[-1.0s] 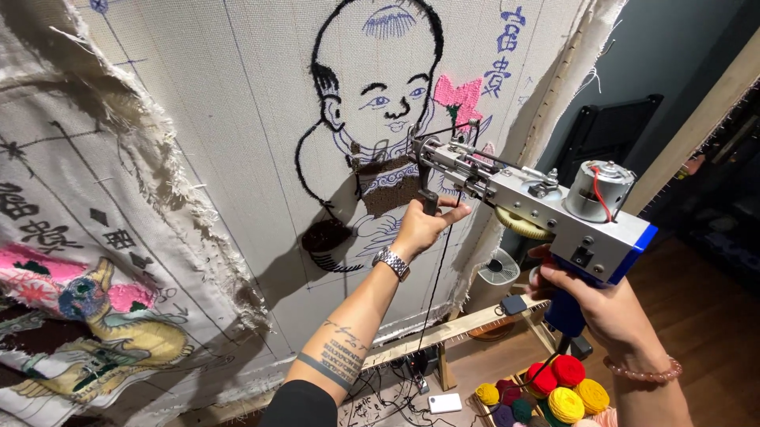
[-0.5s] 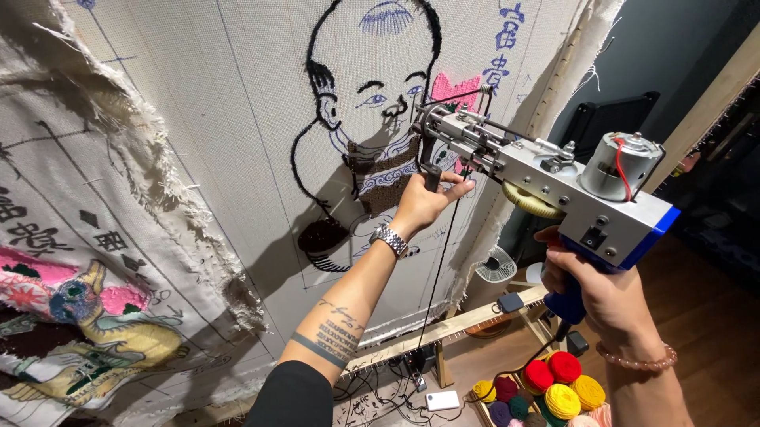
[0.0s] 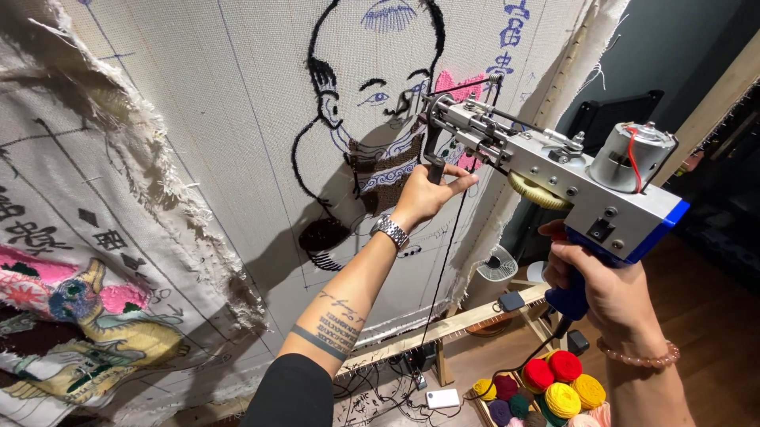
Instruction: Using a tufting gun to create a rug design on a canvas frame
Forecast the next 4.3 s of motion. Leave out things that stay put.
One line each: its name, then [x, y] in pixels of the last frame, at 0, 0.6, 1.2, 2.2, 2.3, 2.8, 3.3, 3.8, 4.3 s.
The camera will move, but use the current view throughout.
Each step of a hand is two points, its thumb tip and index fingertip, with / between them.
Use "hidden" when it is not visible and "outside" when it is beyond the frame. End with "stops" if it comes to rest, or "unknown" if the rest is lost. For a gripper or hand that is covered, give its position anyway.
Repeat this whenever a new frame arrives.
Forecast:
silver and blue tufting gun: [565, 183] [562, 174] [530, 153] [571, 170] [571, 170] [564, 163] [556, 155] [569, 166] [571, 164]
left hand: [475, 178]/[469, 180] [474, 173]/[467, 176] [468, 151]/[462, 160] [481, 171]/[474, 173] [482, 171]/[474, 174] [477, 170]/[470, 171] [460, 165]/[450, 167] [473, 171]/[462, 173] [474, 172]/[463, 172]
right hand: [553, 244]/[541, 234] [550, 237]/[537, 227] [525, 216]/[520, 205] [558, 234]/[542, 223] [560, 235]/[544, 225] [554, 227]/[540, 219] [542, 220]/[546, 225] [558, 234]/[560, 240] [557, 232]/[542, 225]

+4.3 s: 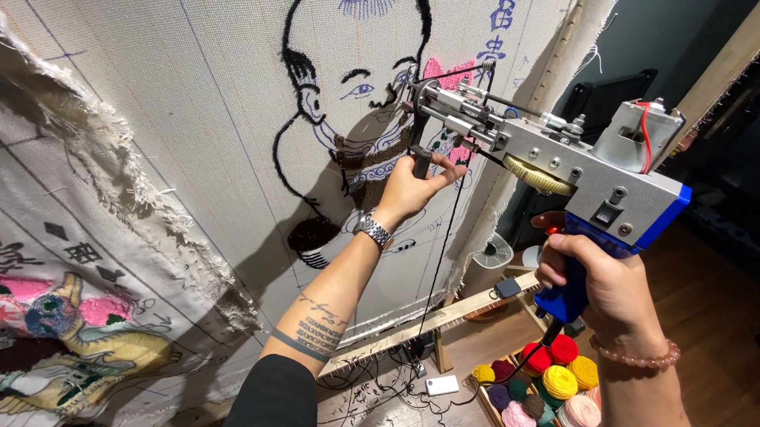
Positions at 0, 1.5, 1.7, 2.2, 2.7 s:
silver and blue tufting gun: [564, 163] [505, 134] [507, 133] [569, 170] [608, 191]
left hand: [462, 171]/[451, 171] [448, 135]/[444, 135] [448, 135]/[445, 137] [472, 167]/[471, 166] [490, 173]/[487, 180]
right hand: [551, 237]/[535, 229] [499, 197]/[501, 202] [501, 196]/[500, 192] [560, 240]/[548, 216] [593, 261]/[569, 234]

